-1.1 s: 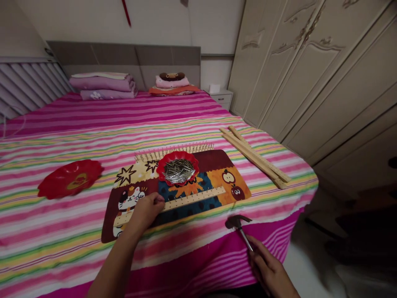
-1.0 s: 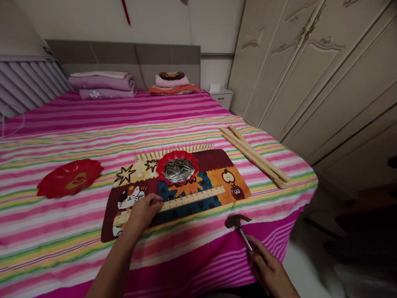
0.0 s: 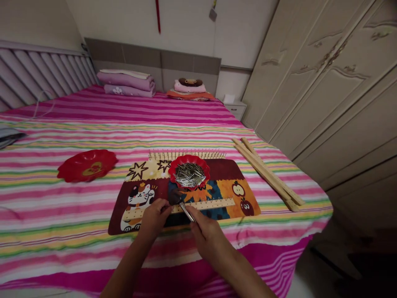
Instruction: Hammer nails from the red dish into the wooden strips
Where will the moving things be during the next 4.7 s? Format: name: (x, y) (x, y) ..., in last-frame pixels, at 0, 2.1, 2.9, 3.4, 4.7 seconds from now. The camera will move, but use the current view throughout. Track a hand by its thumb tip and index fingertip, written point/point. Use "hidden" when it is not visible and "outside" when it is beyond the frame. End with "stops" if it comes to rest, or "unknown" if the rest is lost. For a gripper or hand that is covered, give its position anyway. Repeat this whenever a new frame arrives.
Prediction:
claw hammer: (183, 206) (249, 246) (249, 248) (198, 212) (248, 245)
steel nail: hidden (175, 181) (166, 205) (167, 206) hidden
left hand: (171, 206)/(170, 211) (176, 182)/(172, 179) (165, 204)/(164, 205) (165, 206)/(165, 207) (175, 183)/(176, 182)
right hand: (193, 223)/(183, 203) (261, 269)/(254, 253) (259, 272)/(252, 255) (211, 237)/(201, 218) (261, 265)/(253, 251)

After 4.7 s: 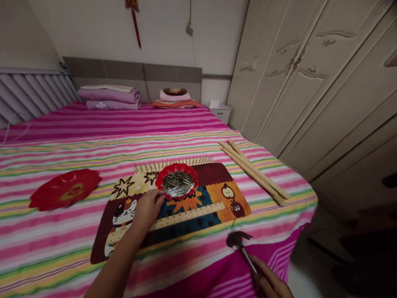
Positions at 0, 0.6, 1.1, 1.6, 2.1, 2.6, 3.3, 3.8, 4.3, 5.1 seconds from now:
claw hammer: (243, 249) (243, 247) (243, 249) (243, 249) (243, 250) (214, 242) (151, 221) (202, 236) (243, 249) (242, 249)
steel nail: hidden (170, 186) (147, 213) (143, 226) (149, 221) (150, 222) (150, 224) hidden hidden hidden
left hand: (162, 195)/(164, 194) (169, 187)/(170, 190) (142, 216)/(143, 219) (140, 228)/(139, 234) (147, 219)/(147, 220) (148, 222)/(148, 223) (147, 224)/(148, 227) (145, 225)/(148, 222) (165, 188)/(168, 190) (163, 185)/(164, 185)
right hand: (257, 269)/(249, 254) (254, 266)/(247, 253) (254, 269)/(247, 254) (253, 270)/(247, 254) (252, 269)/(247, 254) (227, 270)/(218, 248) (165, 236)/(152, 221) (218, 260)/(208, 239) (256, 271)/(248, 255) (254, 269)/(246, 255)

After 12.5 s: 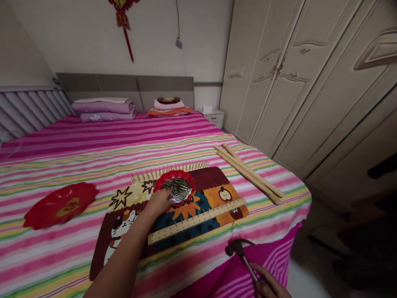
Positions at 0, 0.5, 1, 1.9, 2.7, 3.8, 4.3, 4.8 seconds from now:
claw hammer: hidden hidden (243, 257) (244, 258) (195, 230) hidden hidden (244, 257)
steel nail: hidden (169, 194) (159, 204) (169, 225) (171, 226) hidden hidden hidden
left hand: (170, 200)/(171, 200) (168, 195)/(168, 199) (158, 209)/(158, 203) (168, 224)/(168, 226) (169, 227)/(171, 230) (166, 201)/(168, 200) (171, 193)/(171, 197) (160, 207)/(158, 204)

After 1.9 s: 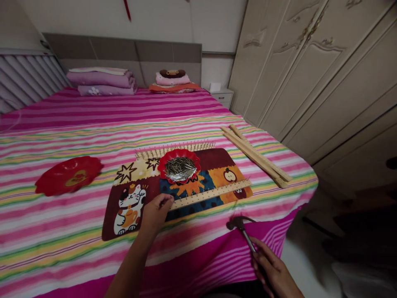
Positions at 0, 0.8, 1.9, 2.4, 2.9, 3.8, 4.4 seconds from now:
claw hammer: (243, 232) (200, 206) hidden hidden (244, 231) (245, 233) (227, 230)
steel nail: hidden hidden hidden hidden (164, 181) (167, 201) (169, 203)
left hand: (172, 199)/(172, 201) (173, 201)/(175, 204) (170, 178)/(173, 177) (175, 171)/(175, 174) (164, 182)/(162, 180) (167, 201)/(166, 200) (167, 204)/(168, 205)
right hand: (253, 248)/(249, 237) (213, 226)/(203, 209) unknown

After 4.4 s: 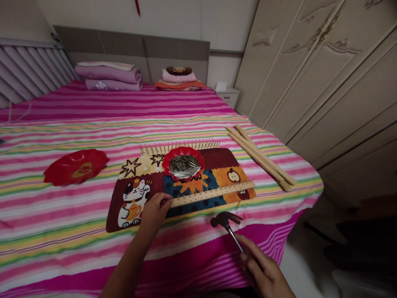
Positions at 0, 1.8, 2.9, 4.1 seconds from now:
claw hammer: (230, 229) (243, 233) (243, 232) hidden
steel nail: hidden hidden (163, 189) (168, 200)
left hand: (171, 200)/(172, 201) (170, 171)/(172, 174) (159, 189)/(158, 192) (166, 202)/(166, 203)
right hand: (244, 251)/(235, 236) (255, 250)/(247, 238) (253, 249)/(245, 237) unknown

